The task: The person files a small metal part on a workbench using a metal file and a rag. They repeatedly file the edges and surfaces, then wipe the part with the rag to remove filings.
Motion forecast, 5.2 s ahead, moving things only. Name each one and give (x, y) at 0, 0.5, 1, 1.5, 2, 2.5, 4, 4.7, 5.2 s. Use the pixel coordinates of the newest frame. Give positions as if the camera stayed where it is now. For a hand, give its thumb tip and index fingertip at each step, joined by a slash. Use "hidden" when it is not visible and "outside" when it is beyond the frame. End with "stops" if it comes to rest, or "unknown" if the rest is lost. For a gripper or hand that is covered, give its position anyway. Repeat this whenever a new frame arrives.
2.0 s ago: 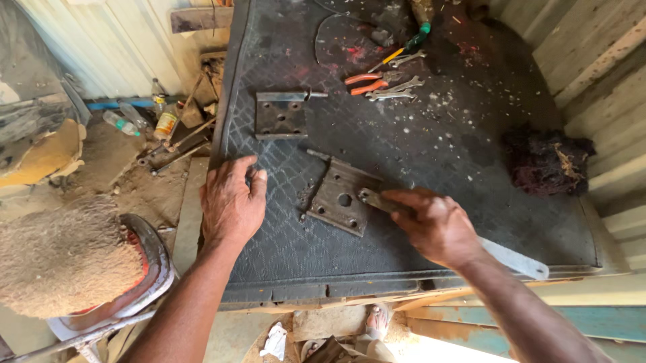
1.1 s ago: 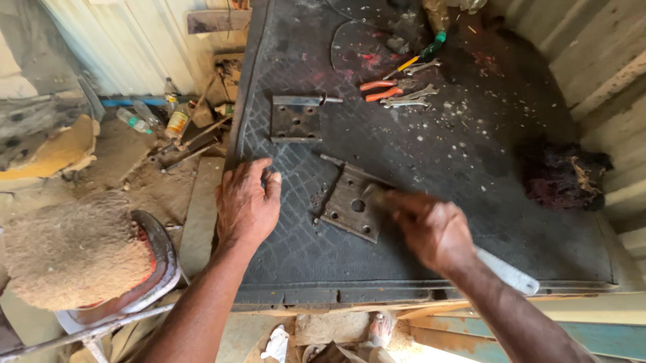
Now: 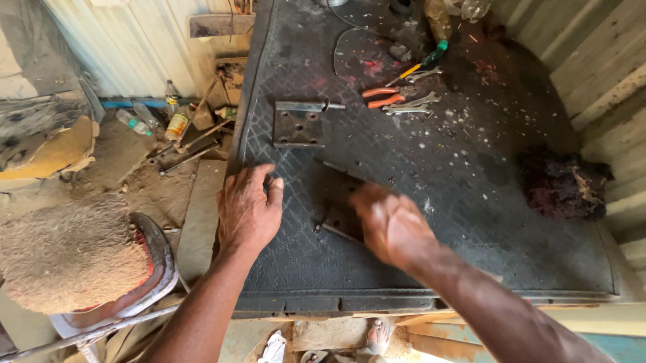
square metal plate with holes and a pin: (346, 210) (359, 211) (373, 243) (375, 242) (362, 242) (367, 231) (309, 226) (263, 235) (267, 242)
long flat metal file blade: (424, 238) (444, 248) (452, 250) (458, 266) (433, 245) (449, 241) (413, 188) (394, 208) (421, 257)
left hand: (279, 183)/(270, 167) (280, 181)/(271, 166) (278, 181)/(267, 165) (295, 181)/(292, 166) (332, 192)/(331, 186) (327, 180)/(326, 179) (246, 208)/(241, 199) (195, 257)/(197, 249) (198, 239)/(199, 236)
right hand: (377, 217)/(371, 213) (382, 222)/(370, 216) (399, 235)/(388, 231) (411, 239)/(406, 223) (385, 230)/(371, 206) (405, 232)/(387, 220) (381, 154)/(382, 151) (346, 196)/(340, 195) (372, 258)/(372, 258)

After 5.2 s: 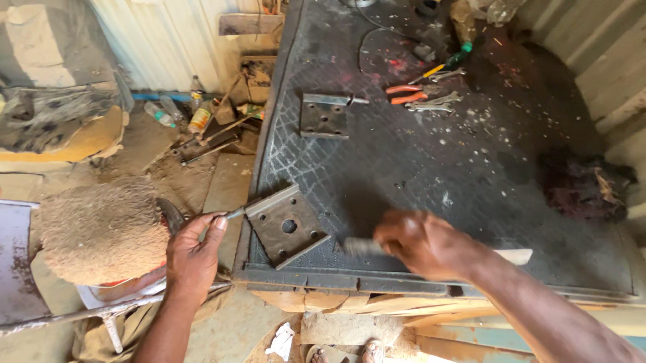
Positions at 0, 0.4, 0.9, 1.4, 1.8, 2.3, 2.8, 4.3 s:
square metal plate with holes and a pin: (288, 226) (333, 229) (361, 217) stops
long flat metal file blade: (436, 251) (550, 321) (511, 298) (529, 310) (549, 308) (549, 298) (555, 321) outside
left hand: (223, 221)/(223, 218) (277, 207)/(272, 202) (322, 169)/(313, 153) (307, 166)/(301, 154) (300, 167)/(296, 155) (303, 167)/(299, 158) (307, 170)/(303, 159) (308, 170)/(305, 159)
right hand: (387, 248)/(387, 249) (492, 294)/(491, 292) (485, 259)/(484, 254) (547, 265)/(547, 256) (563, 292)/(579, 293) (537, 291)/(549, 285) (531, 313)/(546, 291) outside/(540, 356)

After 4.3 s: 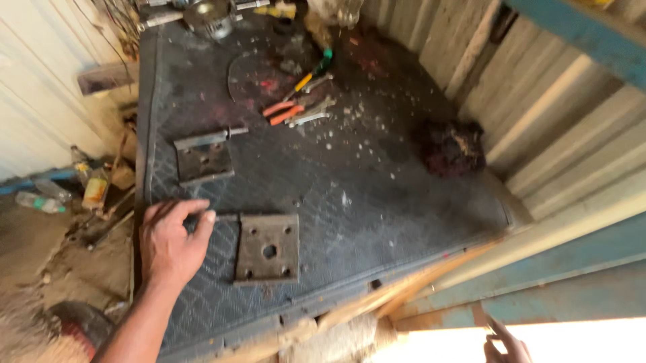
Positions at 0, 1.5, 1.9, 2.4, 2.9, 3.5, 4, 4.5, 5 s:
long flat metal file blade: (500, 338) (438, 192) (438, 192) (438, 192) (422, 186) (399, 254) (394, 301) (365, 322) (360, 321)
dark bundle of rag threads: (451, 147) (470, 128) (346, 159) (108, 199) (189, 216) (190, 218) (188, 217) (186, 220) (184, 222)
left hand: (212, 216)/(205, 205) (191, 210)/(181, 203) (208, 210)/(181, 180) (102, 183)/(97, 185) (220, 233)/(227, 207) (216, 234)/(220, 206) (212, 234)/(215, 209) (212, 236)/(211, 210) (219, 233)/(207, 217)
right hand: (477, 326)/(481, 298) (485, 98)/(477, 94) (380, 129)/(362, 117) (330, 215)/(325, 201) (405, 183)/(413, 164) (359, 247)/(349, 224) (379, 317)/(341, 271) (363, 320)/(339, 280) (360, 312)/(332, 280)

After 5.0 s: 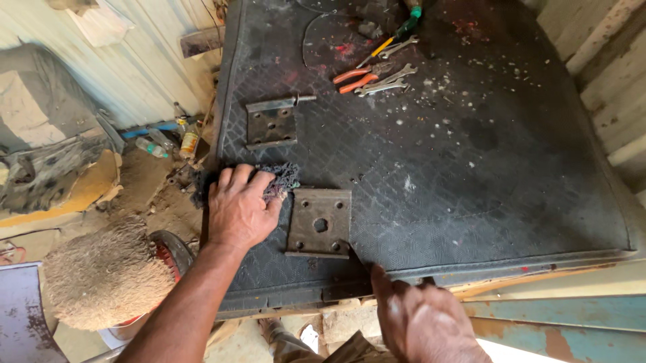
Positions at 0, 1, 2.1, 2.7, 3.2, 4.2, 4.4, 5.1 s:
square metal plate with holes and a pin: (320, 224) (327, 210) (327, 209) (327, 209) (326, 209) stops
long flat metal file blade: (404, 313) (418, 251) (465, 225) (482, 225) (516, 276) (531, 316) (549, 342) (551, 350)
right hand: (406, 304)/(381, 265) (392, 226)/(398, 241) (401, 206)/(394, 189) (399, 198)/(390, 187) (443, 247)/(430, 227) (526, 317)/(542, 303) (536, 333)/(555, 322) (542, 332)/(550, 322)

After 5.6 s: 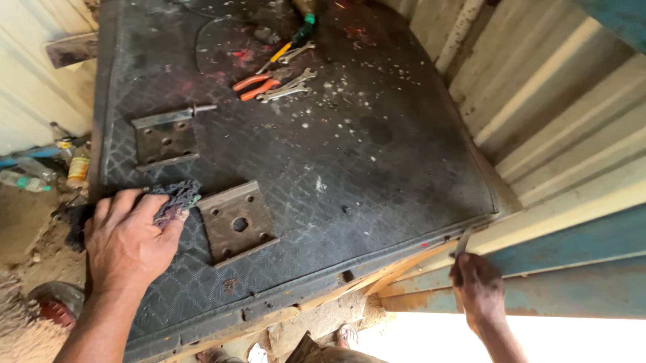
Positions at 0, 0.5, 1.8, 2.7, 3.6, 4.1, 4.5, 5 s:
square metal plate with holes and a pin: (238, 224) (248, 222) stops
long flat metal file blade: (459, 267) (456, 294) (417, 268) (365, 259) (350, 201) (342, 212) (323, 214) (315, 211)
dark bundle of rag threads: (135, 209) (146, 209) (148, 207) (152, 205) (148, 207) (150, 206) stops
left hand: (180, 217)/(165, 201) (190, 214)/(176, 202) (193, 210)/(176, 197) (195, 214)/(180, 196) (190, 213)/(175, 195) (189, 211)/(176, 194) (190, 215)/(181, 193) (193, 215)/(181, 191)
right hand: (462, 257)/(452, 271) (462, 278)/(464, 275) (372, 238)/(362, 227) (331, 264)/(312, 260) (307, 196)/(290, 190) (297, 208)/(272, 198) (264, 218)/(245, 214) (273, 224)/(256, 226)

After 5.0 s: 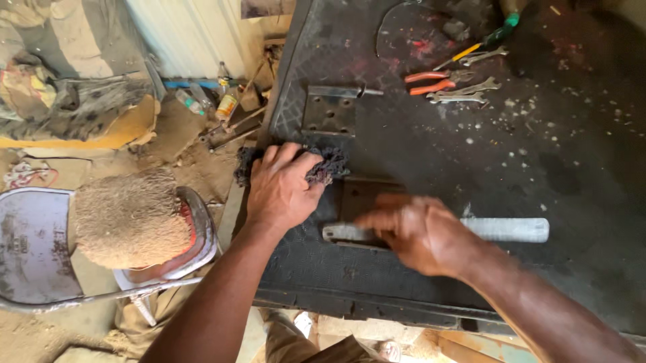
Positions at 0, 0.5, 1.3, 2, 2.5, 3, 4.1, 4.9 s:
square metal plate with holes and a pin: (365, 212) (369, 213) (368, 212) (389, 204) (386, 204) (378, 204) (374, 204) (371, 205)
long flat metal file blade: (436, 231) (521, 264) (486, 273) (520, 262) (566, 219) (536, 206) (509, 209) (482, 212)
left hand: (319, 186)/(318, 160) (320, 180)/(314, 161) (319, 179)/(316, 159) (329, 184)/(317, 161) (321, 183)/(316, 162) (324, 172)/(317, 153) (326, 172)/(323, 154) (321, 175)/(321, 152)
right hand: (388, 225)/(369, 219) (449, 251)/(428, 235) (406, 266)/(381, 239) (414, 248)/(410, 231) (471, 229)/(464, 214) (445, 233)/(435, 224) (401, 217)/(390, 206) (387, 208)/(381, 196)

